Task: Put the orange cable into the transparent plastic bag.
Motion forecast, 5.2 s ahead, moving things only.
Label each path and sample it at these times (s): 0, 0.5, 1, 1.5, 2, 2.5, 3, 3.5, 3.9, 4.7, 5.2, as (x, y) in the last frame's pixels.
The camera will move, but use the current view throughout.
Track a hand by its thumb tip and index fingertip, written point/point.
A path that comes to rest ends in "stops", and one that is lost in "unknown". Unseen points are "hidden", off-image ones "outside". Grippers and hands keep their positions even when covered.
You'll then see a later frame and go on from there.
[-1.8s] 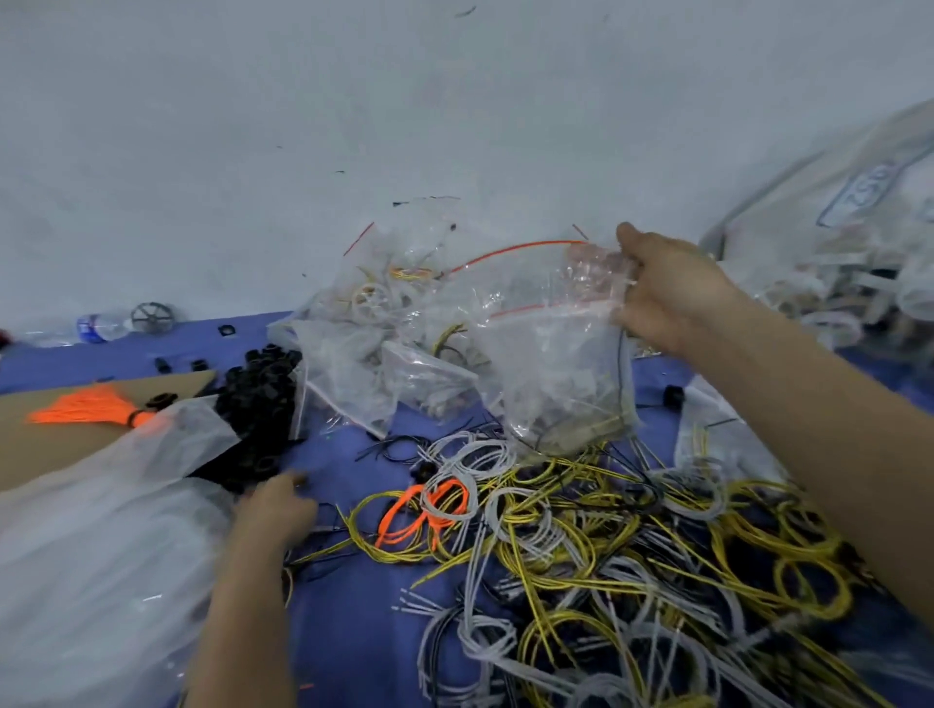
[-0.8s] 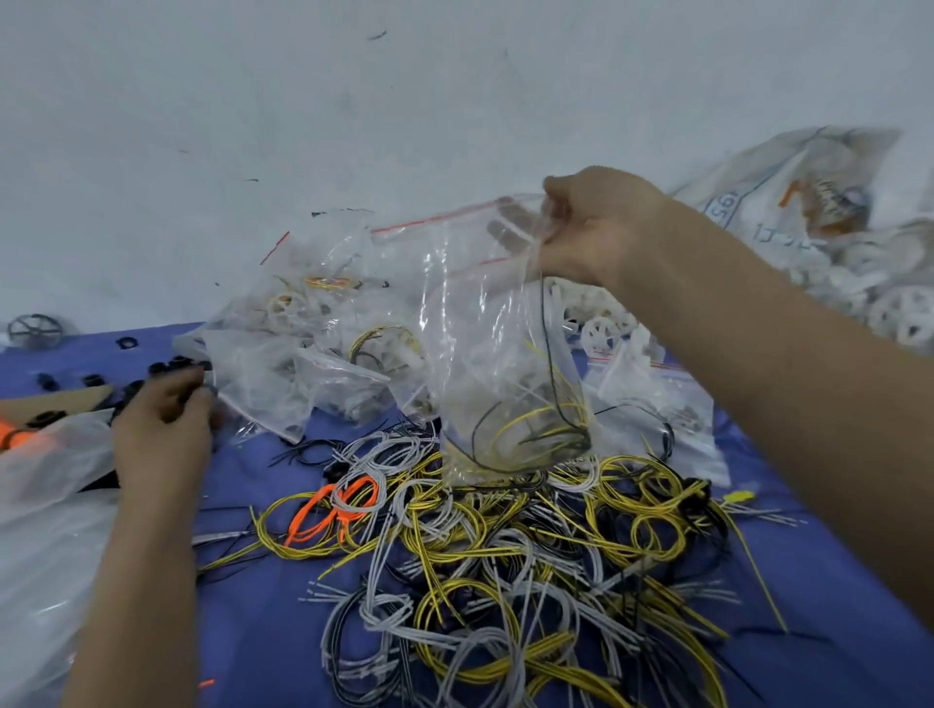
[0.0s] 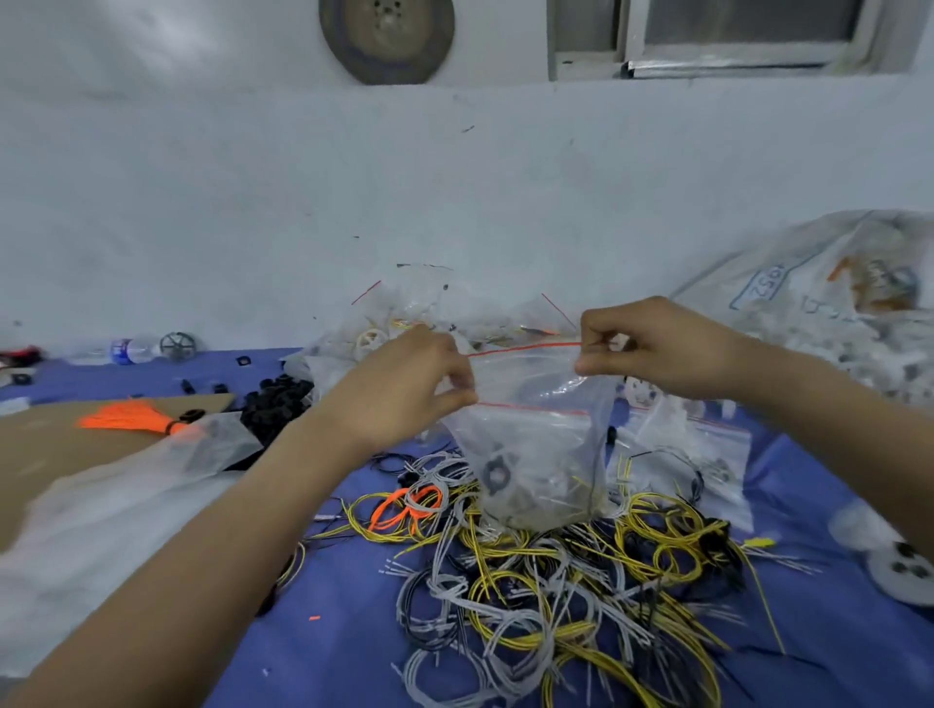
clear zip bag with red seal, filled with parts: (534, 434) (608, 469) (594, 462) (584, 468) (583, 458) (565, 447) (540, 444) (533, 451) (529, 466) (525, 443) (531, 444)
small black plastic clips: (496, 473) (526, 469) hidden hidden hidden hidden hidden hidden hidden hidden hidden
left hand: (481, 396)/(470, 391) (520, 399)/(535, 364) (518, 388)/(520, 391) (508, 391)/(512, 396) (514, 387)/(515, 394) (529, 379)/(524, 391) (520, 371)/(513, 381) (535, 385)/(518, 394) (538, 404)/(528, 407) (473, 383)/(440, 395) (470, 393)/(426, 398)
right hand: (574, 367)/(602, 365) (529, 389)/(527, 374) (520, 396)/(518, 392) (523, 401)/(523, 401) (538, 399)/(539, 398) (540, 392)/(542, 396) (537, 385)/(545, 390) (537, 394)/(546, 398) (534, 408)/(544, 414) (618, 386)/(639, 427) (612, 388)/(623, 425)

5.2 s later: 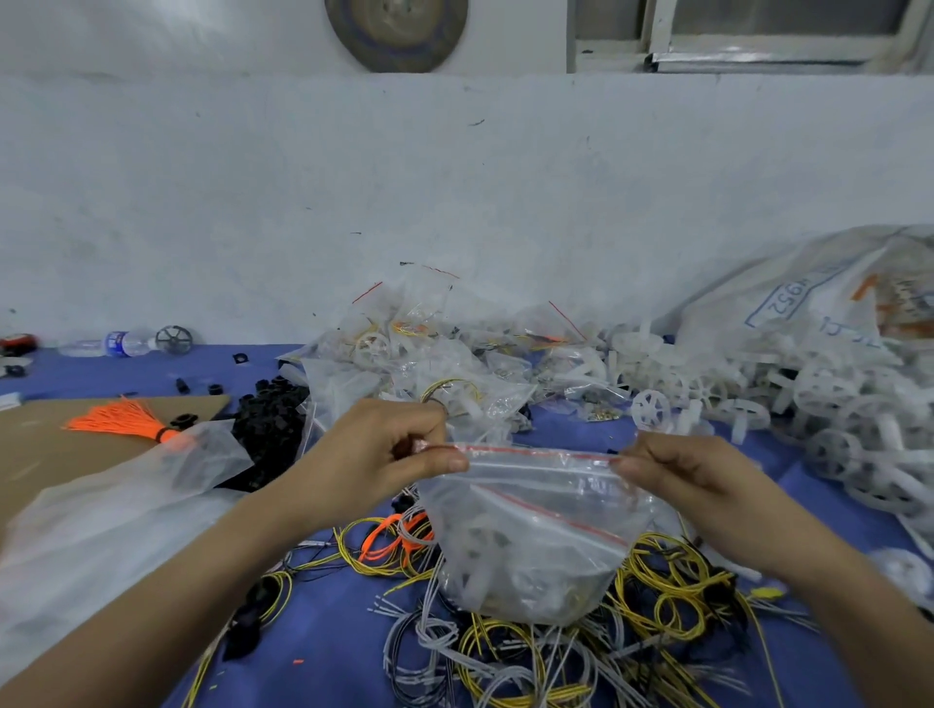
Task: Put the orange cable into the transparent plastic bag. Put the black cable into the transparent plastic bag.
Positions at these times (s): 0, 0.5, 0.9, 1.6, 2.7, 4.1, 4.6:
clear zip bag with red seal, filled with parts: (531, 528) (532, 492) (490, 287) (439, 341) stops
small black plastic clips: hidden (466, 578) (432, 240) hidden hidden hidden hidden
transparent plastic zip bag: hidden (88, 592) (88, 592) (119, 571) (462, 611) (533, 526) (474, 503)
small black plastic clips: (244, 632) (244, 632) (244, 632) (244, 632) (244, 632) hidden (497, 584)
left hand: (466, 455)/(418, 463) (420, 492)/(431, 489) (217, 563)/(187, 521) (177, 515)/(179, 519) (403, 608)/(421, 594) (240, 626)/(286, 578) (533, 590)/(534, 561)
right hand: (624, 464)/(633, 499) (545, 457)/(532, 469) (495, 328)/(495, 355) (494, 553)/(464, 572) (530, 528)/(487, 548) (513, 553)/(543, 547) (448, 501)/(498, 532)

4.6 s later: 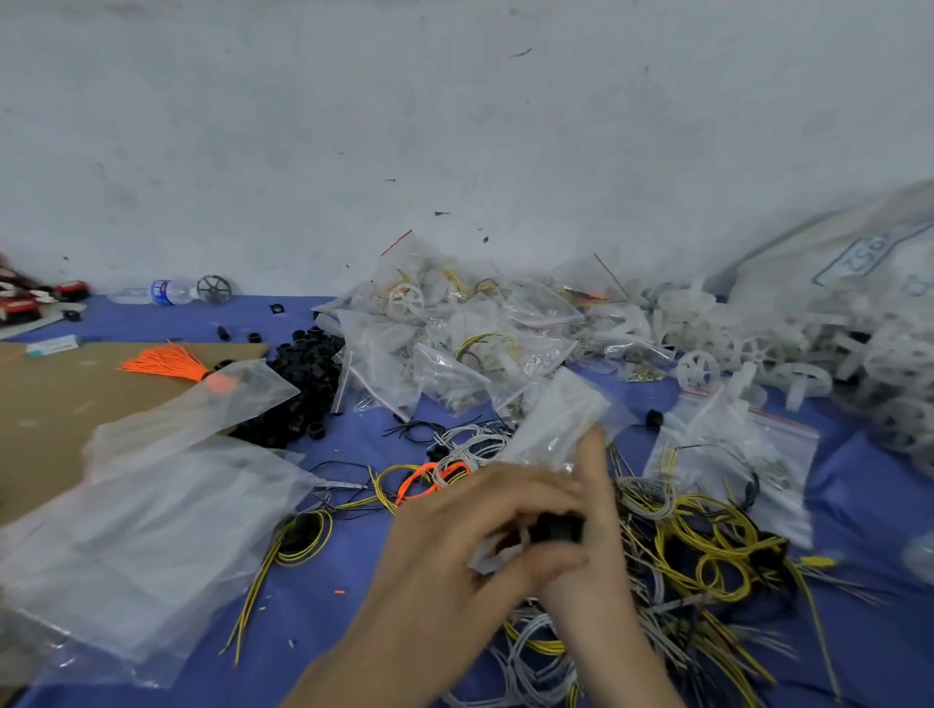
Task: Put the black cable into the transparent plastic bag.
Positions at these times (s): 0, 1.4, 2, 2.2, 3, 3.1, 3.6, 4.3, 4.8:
transparent plastic zip bag: (555, 431) (329, 295) (342, 325) (351, 329) (461, 332) (487, 351) (506, 396) (502, 378) (505, 391)
small zip bag of hardware: (450, 380) (450, 380) (462, 344) (508, 300) (454, 328) (479, 354) (510, 404) (502, 381) (499, 402)
white plastic spoked wheel: hidden hidden hidden hidden hidden hidden hidden (767, 344) (769, 323)
white plastic spoked wheel: hidden hidden hidden hidden hidden hidden (765, 370) (765, 370) (749, 341)
left hand: (594, 537)/(594, 508) (300, 345)/(321, 312) (316, 371)/(356, 340) (348, 370)/(377, 348) (436, 402)/(461, 305) (451, 408)/(487, 322) (473, 422)/(514, 354) (495, 413)/(512, 347) (464, 412)/(520, 351)
right hand: (497, 445)/(547, 479) (565, 415)/(559, 422) (492, 344)/(486, 350) (535, 302)/(527, 297) (472, 377)/(469, 371) (490, 382)/(492, 367) (627, 303)/(606, 296) (726, 385)/(751, 364) (765, 308)/(750, 308)

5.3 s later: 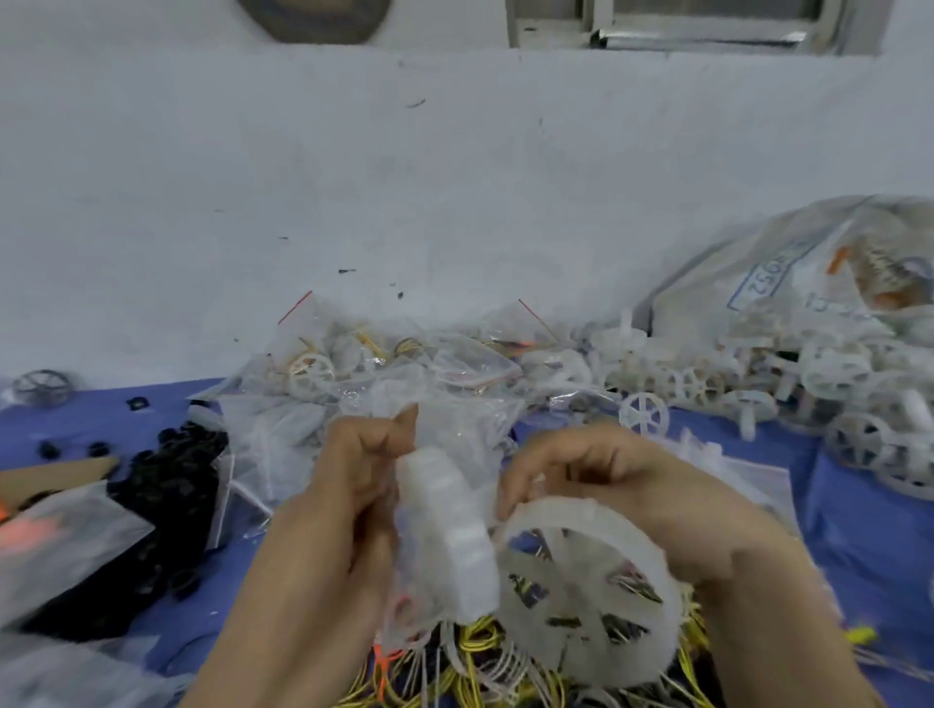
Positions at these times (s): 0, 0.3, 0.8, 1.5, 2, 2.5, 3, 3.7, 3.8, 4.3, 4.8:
transparent plastic zip bag: (445, 489) (439, 518) (494, 509) (458, 522) (435, 483) (417, 527) (371, 575) (395, 585) (398, 583) (384, 591) (335, 576)
small black plastic clips: hidden hidden hidden hidden hidden (408, 675) outside outside outside outside outside
small zip bag of hardware: (416, 599) (444, 582) hidden hidden hidden (424, 652) (390, 688) outside outside outside (340, 687)
white plastic spoked wheel: (448, 533) (444, 519) (498, 554) (473, 553) (444, 549) (420, 585) (374, 655) (397, 663) (396, 665) (386, 668) (326, 649)
white plastic spoked wheel: (587, 591) (490, 529) (516, 562) (483, 563) (464, 588) (440, 619) (408, 660) (424, 676) (425, 677) (412, 685) (350, 658)
coiled black cable: hidden hidden hidden hidden (600, 594) (635, 508) (652, 522) (677, 543) (671, 527) (644, 519) hidden
coiled white cable: (649, 592) (649, 592) (649, 592) (649, 592) (649, 592) (649, 592) (649, 592) (639, 532) (643, 534) (641, 533) hidden
coiled yellow cable: hidden hidden hidden hidden hidden hidden hidden hidden hidden (529, 646) (471, 652)
left hand: (399, 457)/(426, 497) (412, 489)/(475, 450) (479, 574)/(550, 496) (444, 551)/(498, 486) (439, 516)/(434, 535) (354, 437)/(368, 447) (305, 424)/(326, 430) (348, 436)/(367, 454) (350, 440)/(369, 455) (335, 438)/(355, 450) (293, 423)/(312, 434)
right hand: (511, 488)/(497, 501) (485, 469)/(459, 487) (479, 442)/(481, 439) (450, 473)/(426, 453) (617, 567)/(601, 560) (640, 495)/(644, 505) (677, 502)/(660, 485) (666, 496)/(647, 479) (652, 491)/(633, 472) (639, 468)/(617, 472) (450, 610)/(487, 614)

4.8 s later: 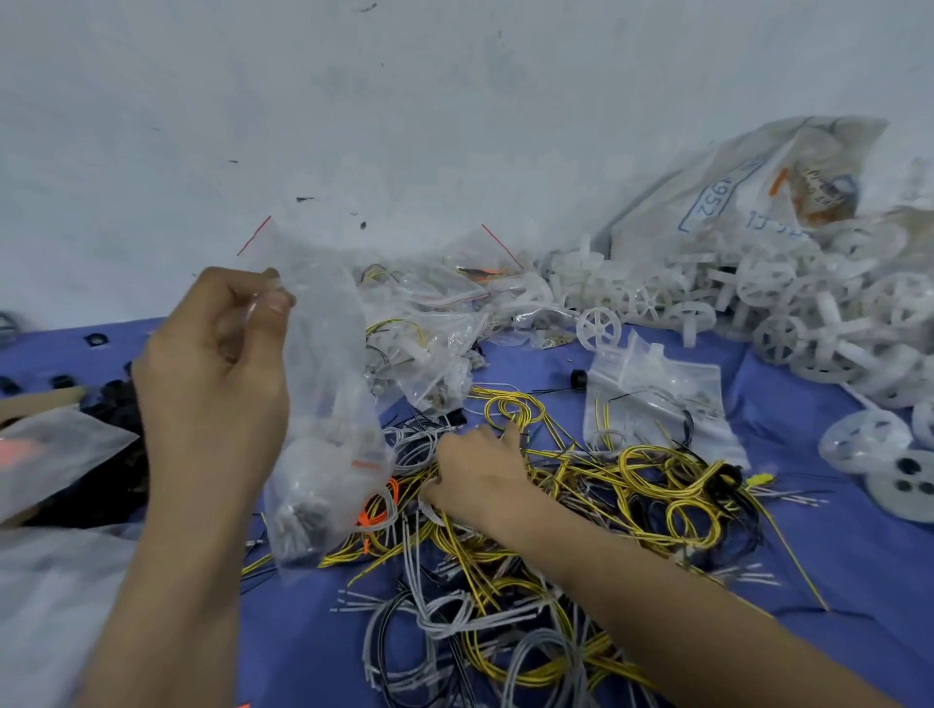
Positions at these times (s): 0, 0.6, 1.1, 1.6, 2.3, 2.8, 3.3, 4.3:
transparent plastic zip bag: (324, 416) (341, 434) (363, 449) (421, 444) (423, 376) (465, 369) (457, 471) (413, 453)
small black plastic clips: (302, 526) (320, 538) hidden hidden hidden hidden hidden hidden
small zip bag of hardware: (336, 493) (347, 510) hidden hidden hidden hidden hidden (417, 528)
white plastic spoked wheel: (321, 470) (339, 477) (354, 505) hidden hidden hidden (439, 509) (409, 506)
white plastic spoked wheel: (343, 453) (359, 452) hidden hidden hidden hidden hidden (439, 486)
coiled black cable: hidden hidden (536, 317) (583, 256) hidden hidden hidden (408, 392)
coiled white cable: hidden hidden (529, 349) (629, 271) hidden hidden hidden hidden
coiled yellow cable: (445, 504) (482, 518) (564, 285) (614, 284) (608, 435) (572, 397) (534, 355) (344, 443)
left hand: (274, 284)/(292, 295) (336, 324)/(342, 331) (412, 348)/(404, 356) (494, 408)/(481, 422) (527, 467)/(524, 486) (563, 465)/(549, 489) (473, 383)/(479, 408) (358, 326)/(370, 339)
right hand: (426, 482)/(458, 478) (446, 492)/(475, 478) (547, 288)/(528, 268) (551, 250)/(546, 237) (469, 407)/(467, 433) unknown

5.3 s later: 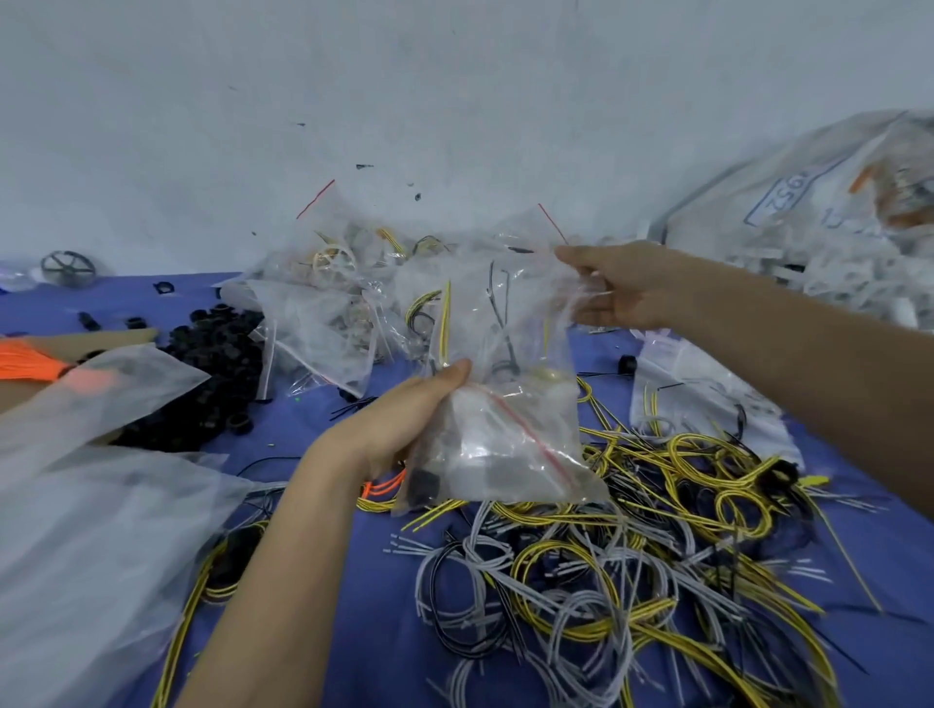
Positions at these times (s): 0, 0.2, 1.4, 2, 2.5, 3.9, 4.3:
transparent plastic zip bag: (499, 387) (526, 370) (560, 423) (550, 412) (548, 422) stops
small zip bag of hardware: (511, 450) (526, 465) (546, 486) (540, 488) (541, 496) stops
white plastic spoked wheel: (489, 445) (511, 450) (540, 465) (534, 460) (534, 471) stops
white plastic spoked wheel: (540, 423) (566, 421) (582, 457) (583, 439) (580, 452) (582, 437) (587, 437)
coiled black cable: (504, 328) (519, 333) (546, 401) (526, 387) (534, 404) stops
coiled white cable: hidden hidden (552, 387) (526, 377) (526, 391) (516, 399) (518, 396)
coiled yellow cable: (444, 333) (450, 328) (502, 385) (471, 368) (475, 375) (457, 388) (463, 397)
left hand: (474, 363)/(495, 415) (473, 362)/(496, 390) (527, 329)/(530, 315) (469, 287)/(471, 307) (499, 296)/(487, 313) (495, 307)/(512, 320) (513, 317)/(514, 328)
right hand: (548, 254)/(567, 265) (557, 190)/(566, 212) (569, 376)/(583, 394) (490, 267)/(487, 260) (487, 310)/(495, 307) (516, 310)/(516, 310) (524, 318)/(529, 316)

